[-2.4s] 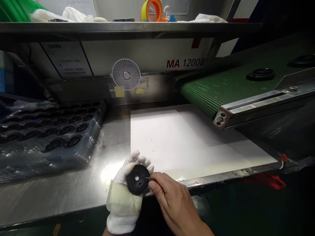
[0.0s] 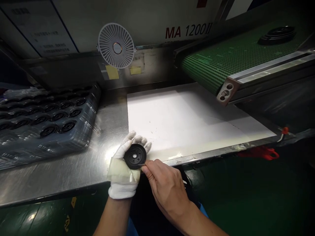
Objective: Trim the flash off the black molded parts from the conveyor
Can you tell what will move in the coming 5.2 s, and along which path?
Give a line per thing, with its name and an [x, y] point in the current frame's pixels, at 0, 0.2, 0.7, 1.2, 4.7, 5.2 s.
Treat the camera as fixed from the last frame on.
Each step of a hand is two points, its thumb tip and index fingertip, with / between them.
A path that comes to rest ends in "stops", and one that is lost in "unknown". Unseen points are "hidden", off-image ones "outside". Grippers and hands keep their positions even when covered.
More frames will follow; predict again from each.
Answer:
black round molded disc: [135, 157] [135, 158] [136, 159] [137, 158] [121, 129] [121, 129]

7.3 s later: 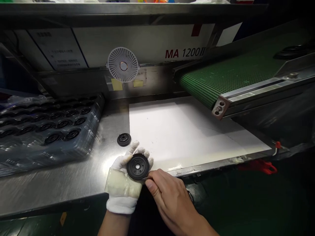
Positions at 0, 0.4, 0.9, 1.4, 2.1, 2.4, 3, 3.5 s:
white utility knife: [150, 179] [150, 175] [148, 175] [148, 175] [147, 175] [149, 174] [151, 172] [153, 173]

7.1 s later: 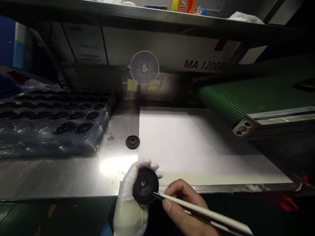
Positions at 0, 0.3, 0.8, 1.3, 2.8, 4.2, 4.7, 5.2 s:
black round molded disc: [145, 186] [148, 186] [150, 187] [150, 187] [151, 184] [161, 191] [160, 196] [156, 196]
white utility knife: [202, 212] [198, 204] [199, 206] [199, 205] [200, 207] hidden hidden [230, 197]
left hand: [138, 166]/[146, 162] [145, 169]/[150, 164] [155, 181]/[152, 165] [159, 186]/[154, 167] [158, 182]/[155, 164] [157, 174]/[153, 180] [164, 186]/[155, 180] [158, 187]/[154, 179]
right hand: [164, 194]/[167, 201] [166, 189]/[165, 188] [166, 186]/[164, 189] stops

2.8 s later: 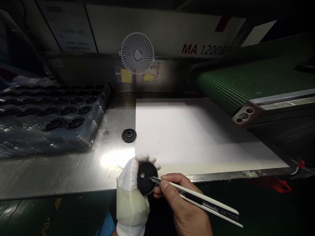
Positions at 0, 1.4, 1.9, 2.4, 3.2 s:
black round molded disc: [147, 178] [157, 184] [157, 189] stops
white utility knife: [197, 199] hidden hidden [229, 187] [167, 164]
left hand: [154, 174]/[151, 157] [152, 167]/[149, 173] [160, 179]/[152, 173] [155, 180]/[151, 171] [163, 180]/[158, 170]

